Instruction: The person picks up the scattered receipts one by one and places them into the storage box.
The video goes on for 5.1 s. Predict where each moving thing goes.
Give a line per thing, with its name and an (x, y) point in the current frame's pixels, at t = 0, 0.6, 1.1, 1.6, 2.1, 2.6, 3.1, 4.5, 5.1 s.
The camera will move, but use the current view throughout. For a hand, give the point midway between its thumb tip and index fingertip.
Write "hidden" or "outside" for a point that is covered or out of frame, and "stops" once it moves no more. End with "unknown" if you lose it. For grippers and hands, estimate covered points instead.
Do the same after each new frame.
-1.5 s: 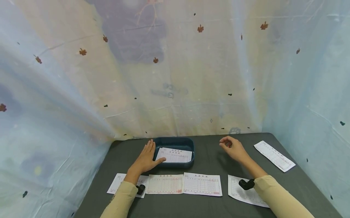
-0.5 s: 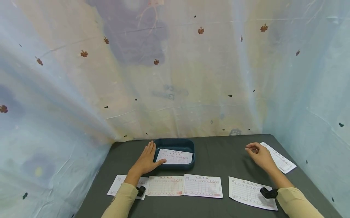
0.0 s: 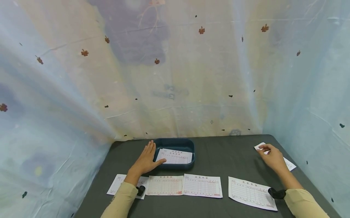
white printed receipt: (275, 157) (272, 157) (274, 157) (274, 158) (274, 158) (273, 157) hidden (240, 147) (230, 146)
right hand: (257, 150) (272, 153) (282, 158) (284, 163) stops

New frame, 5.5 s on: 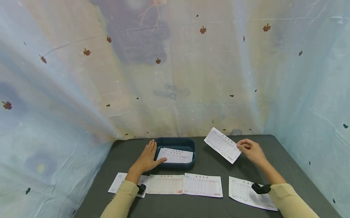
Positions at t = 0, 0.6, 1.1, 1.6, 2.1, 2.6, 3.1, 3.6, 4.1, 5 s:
white printed receipt: (223, 145) (212, 145) (203, 146) (193, 148) (185, 148) (180, 148) (176, 148) (177, 153) stops
right hand: (236, 146) (225, 145) (215, 146) (205, 145) (197, 145) (190, 145) (186, 144) (184, 147) (187, 145) (201, 146)

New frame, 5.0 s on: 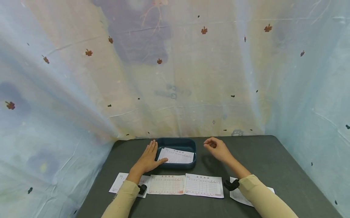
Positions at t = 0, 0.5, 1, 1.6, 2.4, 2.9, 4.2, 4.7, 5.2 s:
white printed receipt: (241, 196) (241, 196) (241, 196) (241, 196) (241, 196) (241, 196) (253, 192) (254, 191) (253, 187)
right hand: (202, 146) (207, 147) (215, 150) (228, 158) (244, 174) (252, 179) (259, 191) (259, 189) (257, 182)

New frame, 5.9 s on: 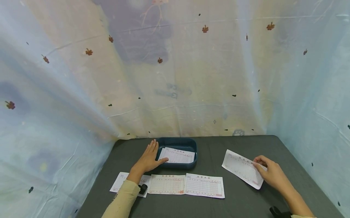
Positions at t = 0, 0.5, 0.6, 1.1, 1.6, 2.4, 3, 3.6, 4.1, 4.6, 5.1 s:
white printed receipt: (243, 169) (233, 161) (230, 160) (220, 154) (210, 151) (199, 151) (190, 150) (183, 148) (180, 148) (178, 149) (179, 151)
right hand: (251, 165) (241, 157) (238, 156) (228, 150) (218, 148) (206, 148) (197, 146) (190, 145) (186, 145) (185, 146) (183, 148)

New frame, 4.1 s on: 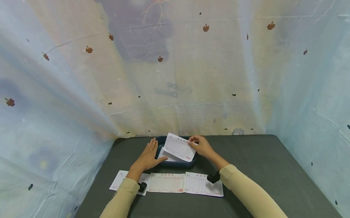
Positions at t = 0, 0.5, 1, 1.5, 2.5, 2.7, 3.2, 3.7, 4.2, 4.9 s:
right hand: (186, 143) (184, 145) (183, 147) (184, 146) (200, 151) (203, 156) (209, 167) (213, 175) (214, 181) (214, 183)

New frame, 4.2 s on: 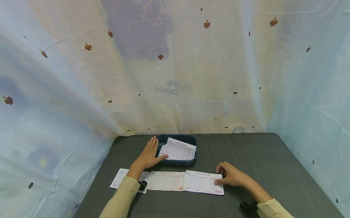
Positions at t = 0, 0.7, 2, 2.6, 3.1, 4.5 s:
white printed receipt: (204, 182) (204, 183) (206, 182) (212, 174) (217, 166) (198, 143)
right hand: (214, 180) (215, 182) (217, 177) (224, 169) (229, 161) (211, 141)

